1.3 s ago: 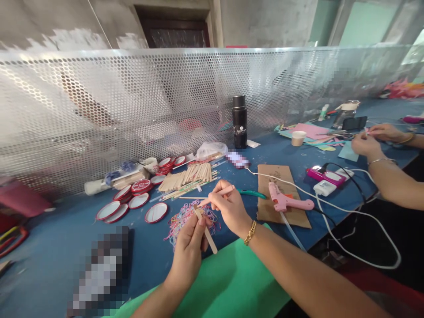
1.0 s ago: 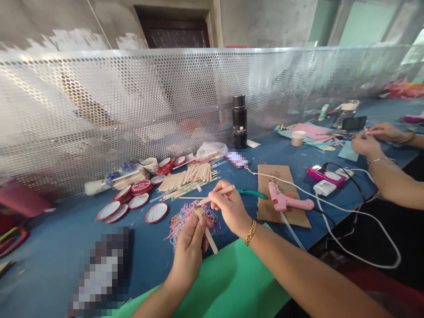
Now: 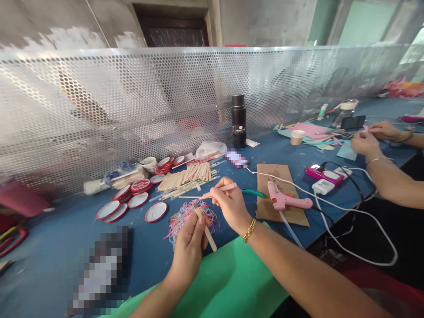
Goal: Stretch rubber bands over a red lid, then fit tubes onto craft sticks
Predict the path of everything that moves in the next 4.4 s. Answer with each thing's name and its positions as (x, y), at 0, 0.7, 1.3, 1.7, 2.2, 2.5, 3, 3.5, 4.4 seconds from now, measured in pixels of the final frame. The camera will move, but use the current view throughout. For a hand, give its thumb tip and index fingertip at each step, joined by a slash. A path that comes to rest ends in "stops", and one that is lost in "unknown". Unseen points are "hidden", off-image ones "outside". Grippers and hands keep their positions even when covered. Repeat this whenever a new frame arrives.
peach marker pen: (219, 191) (216, 197) (215, 197) (217, 196) (220, 189) (211, 194) stops
right hand: (211, 190)/(216, 195) (210, 195)/(216, 201) (208, 195)/(214, 201) (210, 194)/(215, 201) (209, 187)/(209, 194) (204, 196)/(202, 196) (203, 192)/(206, 201) (204, 196)/(202, 198) (205, 196)/(204, 200)

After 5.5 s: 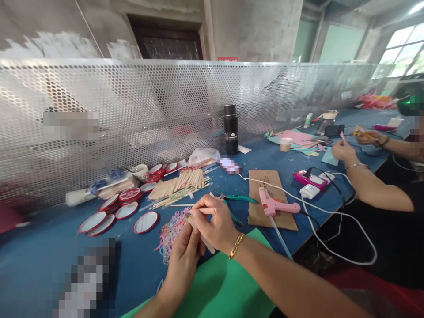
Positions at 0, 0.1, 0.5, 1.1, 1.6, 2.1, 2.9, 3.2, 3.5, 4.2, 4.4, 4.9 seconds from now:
left hand: (204, 225)/(206, 229) (204, 225)/(207, 227) (200, 227)/(202, 234) (200, 228)/(204, 239) (197, 227)/(202, 236) (200, 228)/(204, 239) (198, 229)/(202, 243) stops
right hand: (194, 210)/(195, 216) (194, 210)/(194, 219) (196, 210)/(190, 210) (198, 205)/(200, 212) (201, 208)/(204, 219) (199, 214)/(200, 223) (201, 212)/(201, 223) (200, 210)/(201, 220) stops

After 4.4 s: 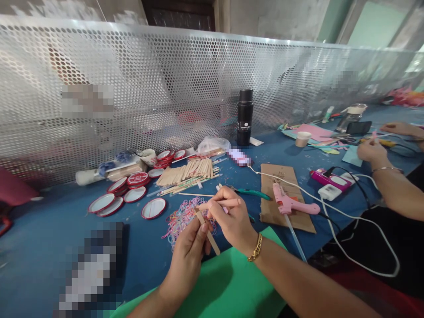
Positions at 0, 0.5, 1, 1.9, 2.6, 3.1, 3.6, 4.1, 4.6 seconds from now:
right hand: (211, 201)/(213, 211) (213, 201)/(215, 213) (212, 205)/(213, 215) (213, 204)/(214, 214) (213, 204)/(214, 213) (212, 195)/(204, 196) (216, 195)/(205, 195) (212, 204)/(216, 212) (211, 203)/(216, 210)

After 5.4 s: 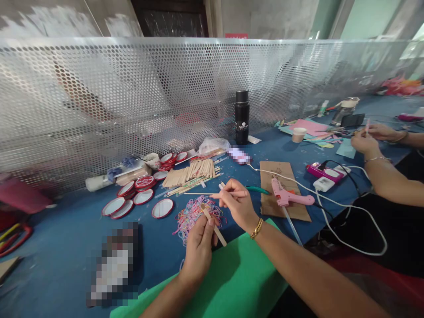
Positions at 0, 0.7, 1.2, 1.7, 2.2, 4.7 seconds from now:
wooden craft stick: (215, 228) (199, 228) (197, 223) (193, 219) (186, 215) (199, 215)
peach marker pen: (227, 194) (209, 170) (204, 172) (226, 212) (236, 244) (221, 194)
small translucent marker cap: (203, 185) hidden hidden hidden (204, 217) (212, 187)
left hand: (216, 217)/(218, 231) (198, 213)/(204, 226) (196, 213)/(205, 221) (206, 213)/(205, 209) (200, 208)/(205, 214) (204, 211)/(211, 216)
right hand: (219, 191)/(224, 198) (204, 189)/(204, 179) (205, 182)/(204, 175) (219, 219)/(213, 199) (230, 243)/(220, 233) (231, 202)/(232, 203)

